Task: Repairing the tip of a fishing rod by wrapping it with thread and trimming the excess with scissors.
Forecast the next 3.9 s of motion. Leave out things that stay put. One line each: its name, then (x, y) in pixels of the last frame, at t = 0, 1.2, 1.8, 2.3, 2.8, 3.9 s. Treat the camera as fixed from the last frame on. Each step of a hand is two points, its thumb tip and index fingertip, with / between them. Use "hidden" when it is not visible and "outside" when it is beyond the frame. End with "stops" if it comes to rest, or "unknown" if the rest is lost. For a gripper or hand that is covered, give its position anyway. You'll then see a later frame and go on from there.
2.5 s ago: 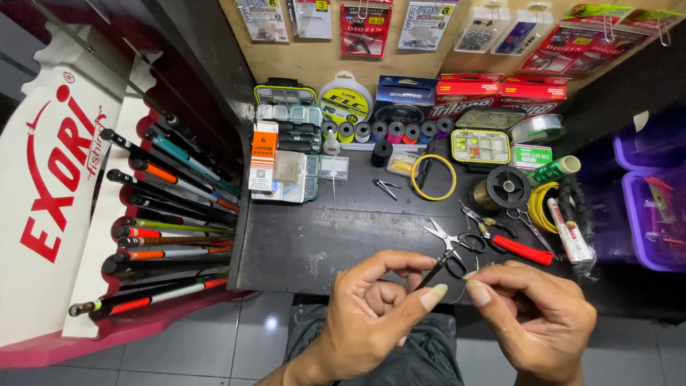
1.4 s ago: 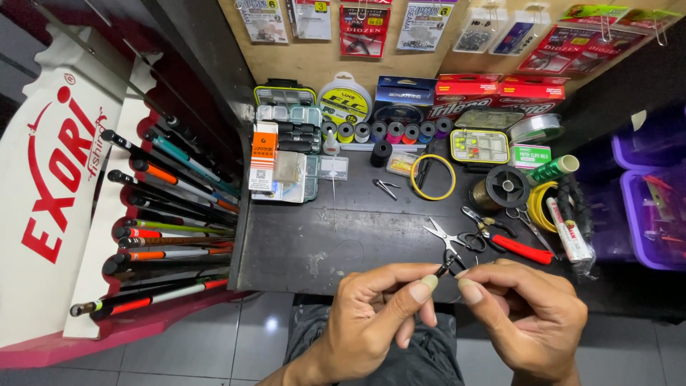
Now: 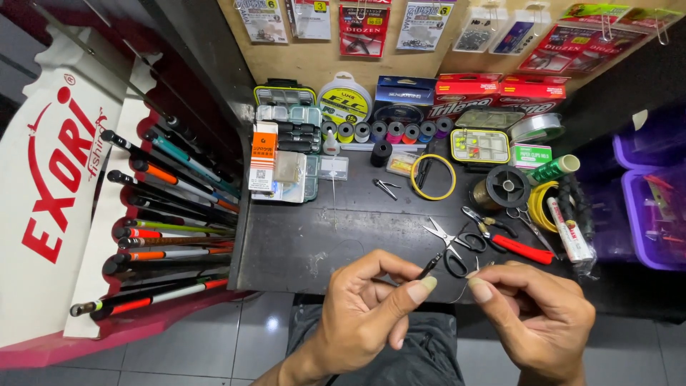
black fishing rod tip section: (429, 267) (428, 264) (402, 240) (398, 235) (396, 235) (410, 244)
metal nail clipper: (478, 266) (478, 266) (478, 266) (484, 271) (510, 290) (447, 251)
thin wrapping thread: (459, 294) (459, 288) (466, 276) (469, 273) (470, 270) hidden
left hand: (424, 288)/(420, 282) (451, 277)/(443, 267) (424, 246)/(422, 249) (417, 244)/(415, 248) (415, 243)/(414, 247) (426, 247)/(427, 246)
right hand: (475, 281)/(476, 284) (473, 270)/(461, 263) (471, 230)/(472, 219) (481, 277)/(494, 270) (511, 297)/(507, 292) (449, 285)/(485, 250)

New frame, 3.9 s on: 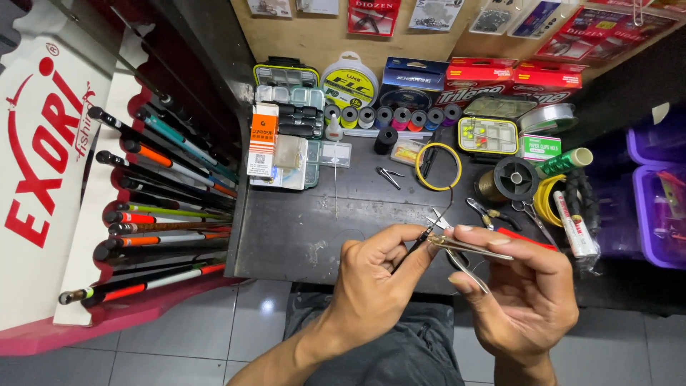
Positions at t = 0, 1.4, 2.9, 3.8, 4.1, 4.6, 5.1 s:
black fishing rod tip section: (419, 241) (418, 240) (421, 246) (425, 242) (428, 241) (420, 241) (401, 242)
metal nail clipper: (463, 252) (451, 260) (546, 281) stops
thin wrapping thread: hidden hidden hidden (455, 288) (456, 291) (466, 290) (422, 280)
left hand: (437, 245)/(437, 244) (435, 248)/(435, 244) (443, 254)/(441, 254) (417, 263)/(415, 246) (416, 260)/(419, 243) (407, 264)/(414, 247) (390, 267)/(392, 250)
right hand: (459, 285)/(499, 250) (453, 284)/(490, 263) (451, 271)/(437, 254) (467, 264)/(466, 266) (467, 264)/(465, 266) (464, 233)/(445, 222) (410, 243)/(412, 234)

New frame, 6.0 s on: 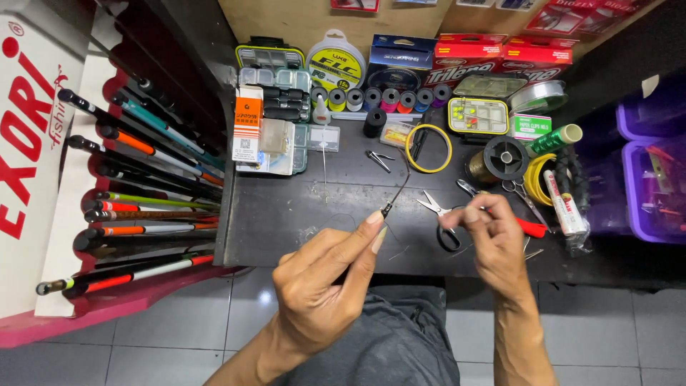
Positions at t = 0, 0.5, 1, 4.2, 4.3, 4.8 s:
black fishing rod tip section: (385, 211) (421, 219) (433, 223) (411, 215) (397, 213) (394, 213)
thin wrapping thread: (401, 252) (486, 242) (458, 238) hidden hidden hidden
left hand: (375, 237)/(376, 218) (407, 242)/(414, 225) (420, 248)/(426, 227) (400, 244)/(403, 222) (387, 242)/(390, 221) (401, 262)/(384, 220)
right hand: (468, 212)/(467, 213) (533, 232)/(531, 180) (480, 245)/(481, 210) (611, 209)/(601, 207) (524, 193)/(526, 186) (390, 229)/(388, 234)

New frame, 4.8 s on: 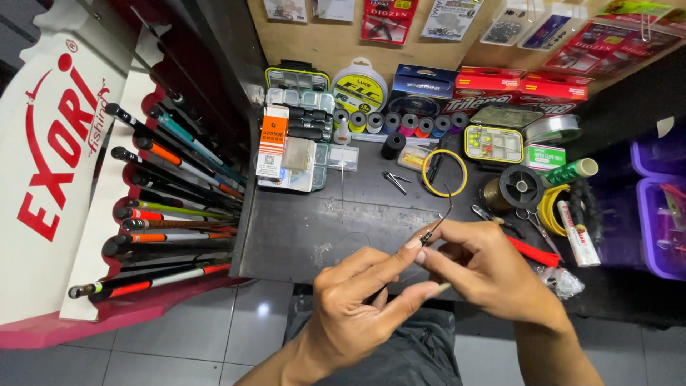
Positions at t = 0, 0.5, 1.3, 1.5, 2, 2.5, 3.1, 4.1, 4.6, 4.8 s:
black fishing rod tip section: (424, 239) (434, 243) (440, 243) (441, 245) (442, 250) (443, 246) (439, 243) (424, 238) stops
thin wrapping thread: hidden hidden (451, 251) (451, 250) hidden hidden hidden (432, 259) (439, 257) (440, 251)
left hand: (431, 287)/(418, 246) (419, 276)/(427, 249) (410, 268)/(432, 251) (412, 269)/(434, 252) (420, 274)/(438, 254) (418, 271)/(438, 252) (417, 267)/(432, 247) (415, 272)/(418, 244) stops
right hand: (418, 254)/(415, 258) (437, 267)/(433, 269) (470, 265)/(477, 247) (467, 255)/(477, 243) (468, 240)/(464, 238) (460, 233)/(472, 240) (459, 226)/(468, 239) (443, 280)/(426, 260) (459, 272)/(448, 266) (456, 267)/(447, 249)

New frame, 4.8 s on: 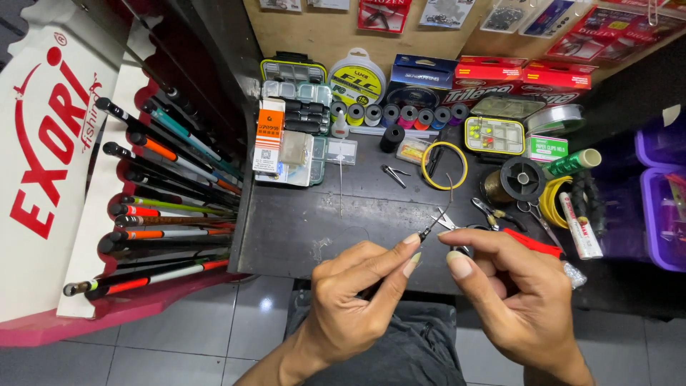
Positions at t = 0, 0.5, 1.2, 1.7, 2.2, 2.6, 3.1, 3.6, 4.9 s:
black fishing rod tip section: (423, 235) (415, 224) (415, 226) (413, 227) (409, 222) (412, 225) (410, 226) (405, 224) (403, 224)
thin wrapping thread: (437, 244) (415, 266) (418, 250) (419, 253) (411, 265) (416, 256) (411, 264) (408, 265) (405, 246)
left hand: (410, 264)/(417, 239) (391, 247)/(406, 230) (397, 248)/(406, 232) (398, 254)/(405, 231) (388, 246)/(401, 229) (386, 248)/(402, 231) (392, 251)/(401, 231) (385, 248)/(396, 231) (385, 249)/(393, 229)
right hand: (454, 260)/(444, 241) (427, 259)/(436, 271) (430, 243)/(423, 235) (454, 239)/(424, 227) (426, 265)/(425, 270) (428, 245)/(419, 236) (447, 221)/(417, 242) (423, 267)/(419, 256) (410, 278)/(404, 270)

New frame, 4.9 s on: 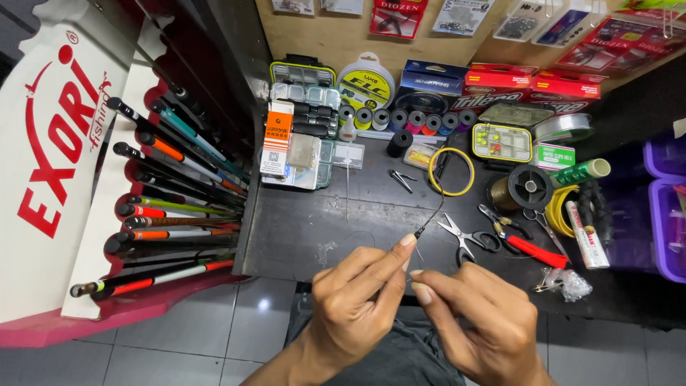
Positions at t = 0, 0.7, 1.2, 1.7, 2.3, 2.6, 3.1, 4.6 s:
black fishing rod tip section: (418, 233) (421, 242) (430, 249) (441, 254) (437, 254) (433, 256) (424, 249) (422, 248)
thin wrapping thread: (419, 255) (421, 254) (442, 227) (461, 241) (509, 204) (470, 222) (478, 227) (437, 247)
left hand: (398, 257)/(408, 238) (404, 274)/(415, 247) (416, 276)/(422, 255) (424, 279)/(434, 259) (423, 281)/(430, 260) (421, 285)/(429, 261) (412, 276)/(419, 255) (408, 276)/(415, 254)
right hand: (424, 288)/(418, 279) (423, 280)/(421, 248) (474, 237)/(446, 211) (477, 238)/(479, 245) (539, 204)/(542, 202) (488, 226)/(488, 224) (499, 229)/(497, 235) (485, 257)/(447, 243)

